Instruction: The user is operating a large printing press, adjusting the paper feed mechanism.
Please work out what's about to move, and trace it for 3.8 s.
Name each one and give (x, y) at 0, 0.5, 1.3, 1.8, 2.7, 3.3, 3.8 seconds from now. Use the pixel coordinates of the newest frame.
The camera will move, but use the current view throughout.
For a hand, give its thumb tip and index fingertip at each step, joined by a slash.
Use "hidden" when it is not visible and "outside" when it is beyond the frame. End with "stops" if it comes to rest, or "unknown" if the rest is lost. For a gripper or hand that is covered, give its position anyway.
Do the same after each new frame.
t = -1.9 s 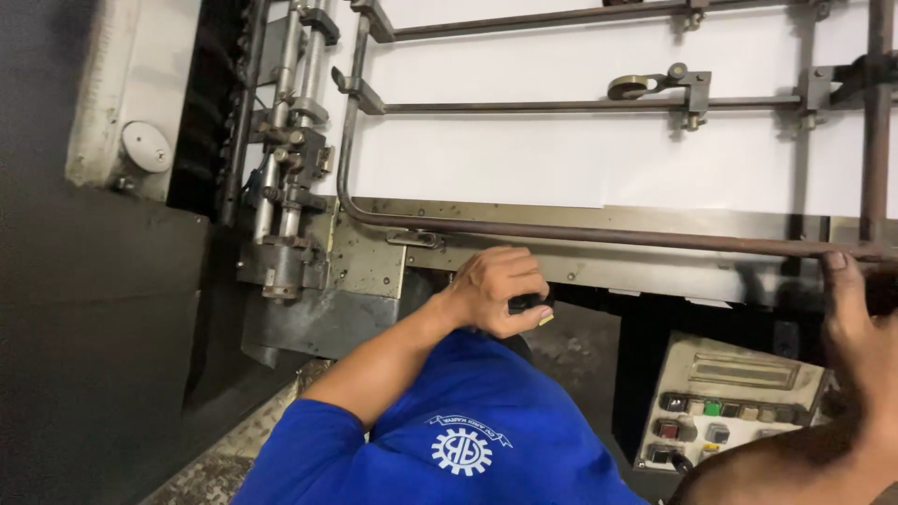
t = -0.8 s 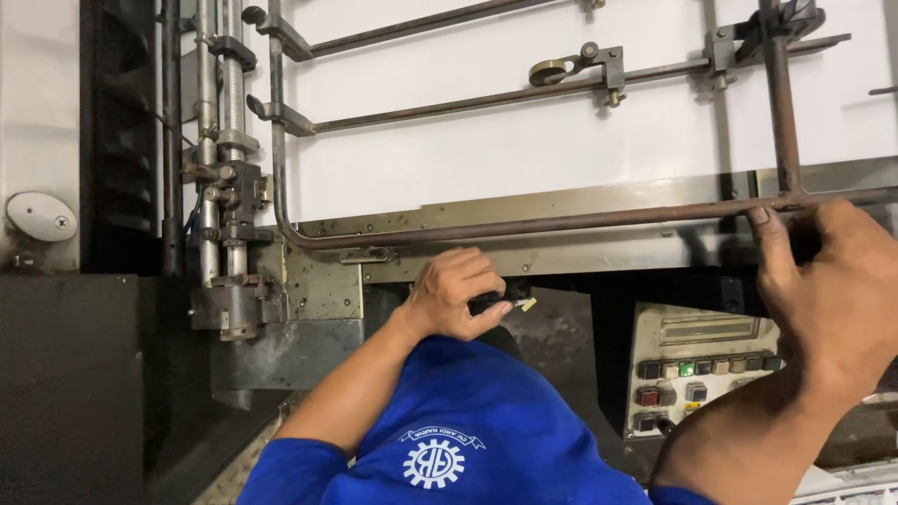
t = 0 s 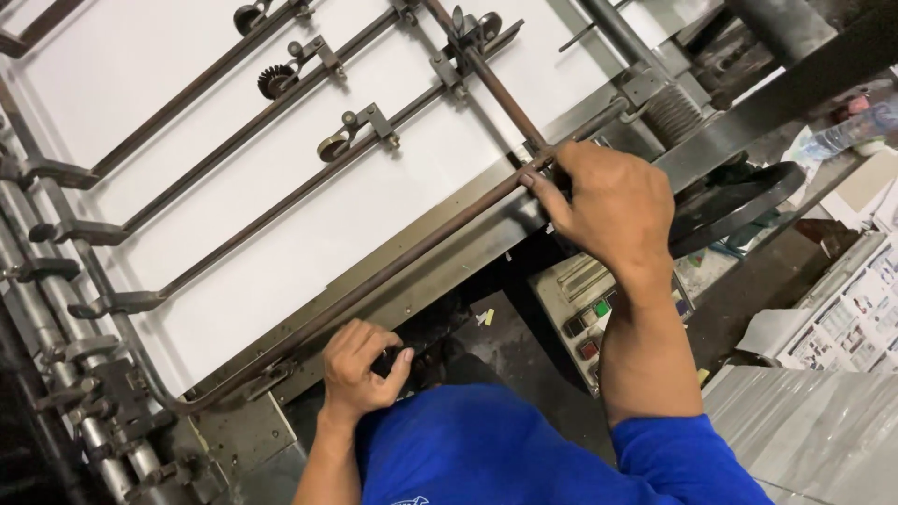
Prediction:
left hand: (406, 348)/(394, 345) (407, 348)/(392, 346) (422, 378)/(403, 373) (420, 373)/(402, 367) (415, 353)/(401, 348) stops
right hand: (524, 180)/(561, 174) (526, 180)/(564, 173) (618, 169)/(606, 185) (587, 169)/(606, 174) (531, 180)/(573, 177) stops

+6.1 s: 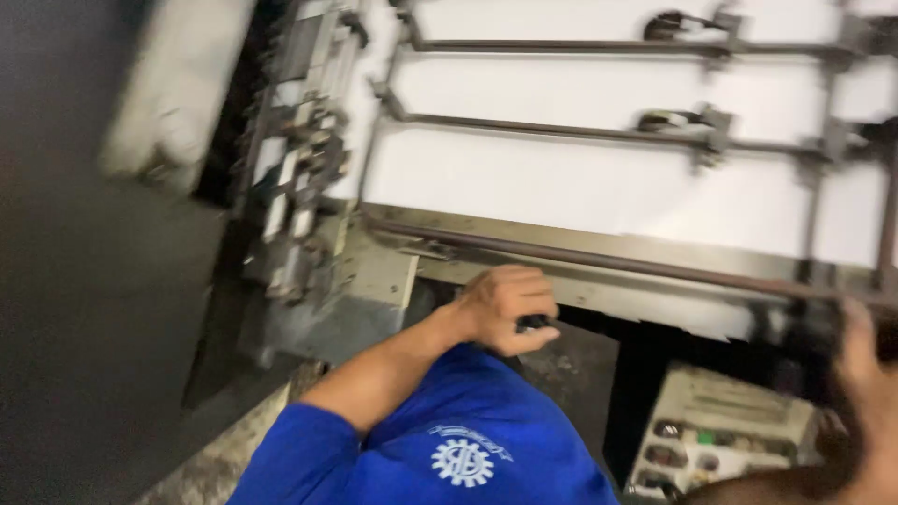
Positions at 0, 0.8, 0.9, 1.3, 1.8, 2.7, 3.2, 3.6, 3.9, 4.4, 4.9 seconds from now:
left hand: (551, 335)/(540, 318) (544, 317)/(541, 304) (544, 317)/(541, 305) (548, 316)/(542, 306) (546, 316)/(540, 305) (537, 321)/(528, 307) (540, 327)/(529, 312) (539, 327)/(527, 313) (538, 330)/(527, 317) (536, 340)/(527, 325) (540, 334)/(530, 320)
right hand: (851, 312)/(868, 315) (819, 283)/(862, 313) (817, 282)/(860, 307) (825, 275)/(859, 301) (821, 274)/(858, 299) (812, 268)/(853, 295) (812, 284)/(822, 305) (804, 283)/(821, 312) (811, 293)/(818, 302) unknown

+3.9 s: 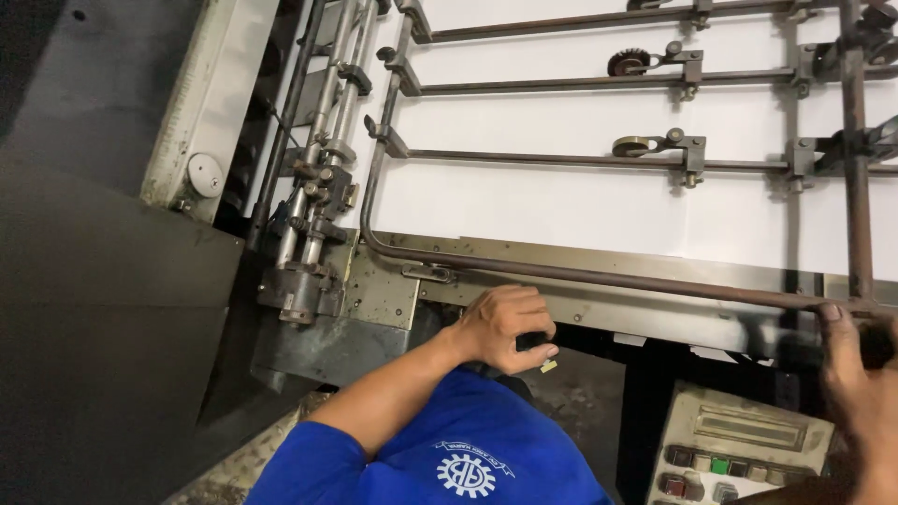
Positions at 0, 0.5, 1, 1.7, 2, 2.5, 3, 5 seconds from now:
left hand: (550, 349)/(538, 335) (548, 359)/(539, 343) (552, 353)/(542, 338) (559, 336)/(555, 323) (557, 334)/(555, 323) (555, 334)/(552, 325) (551, 329)/(545, 321) (534, 360)/(520, 348)

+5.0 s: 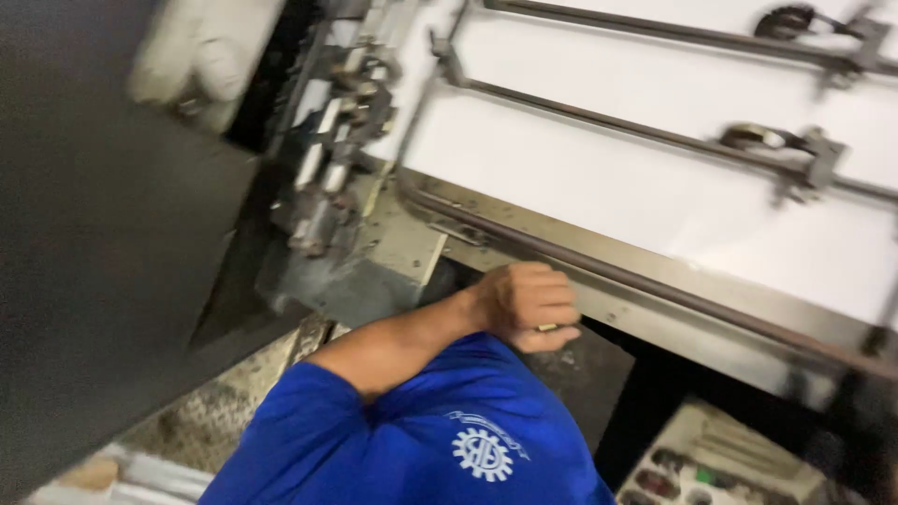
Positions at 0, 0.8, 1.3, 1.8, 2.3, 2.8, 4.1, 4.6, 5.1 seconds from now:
left hand: (571, 334)/(560, 319) (580, 303)/(569, 299) (582, 303)/(573, 296) (581, 304)/(572, 296) (582, 306)/(573, 297) (576, 309)/(560, 300) (572, 325)/(553, 310) stops
right hand: (822, 354)/(863, 350) outside outside outside outside outside unknown

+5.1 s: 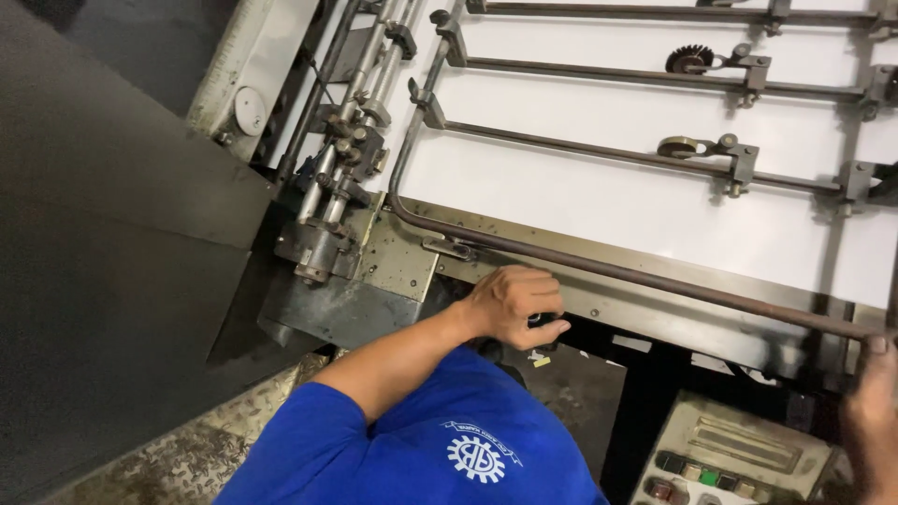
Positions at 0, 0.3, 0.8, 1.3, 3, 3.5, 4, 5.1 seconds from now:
left hand: (563, 327)/(546, 314) (566, 322)/(550, 309) (567, 316)/(551, 307) (570, 317)/(555, 307) (547, 334)/(529, 320) (546, 329)/(528, 313) (557, 309)/(537, 296) (570, 305)/(553, 297)
right hand: (876, 350)/(856, 357) (881, 362)/outside (887, 358)/outside (886, 352)/outside unknown

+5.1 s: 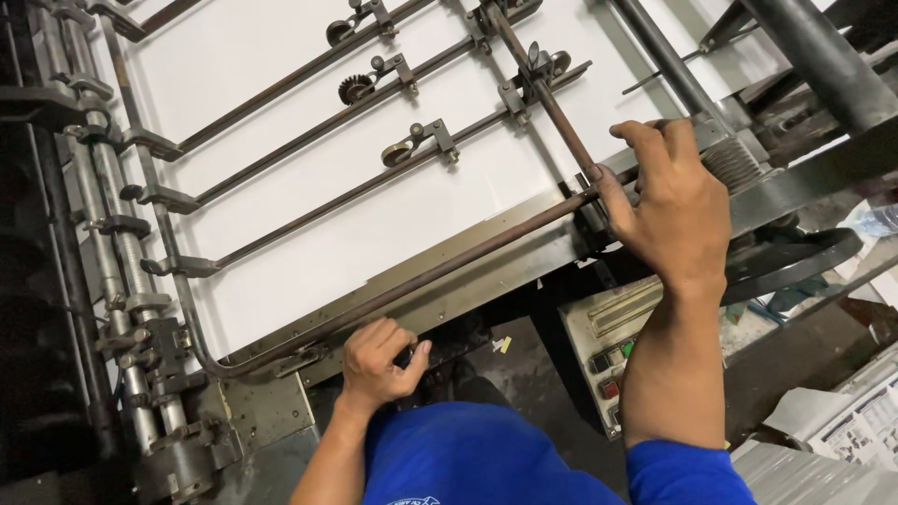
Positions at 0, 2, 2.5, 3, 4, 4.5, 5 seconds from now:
left hand: (424, 342)/(406, 348) (422, 379)/(401, 381) (426, 379)/(403, 381) (413, 360)/(392, 365) (417, 334)/(404, 337) stops

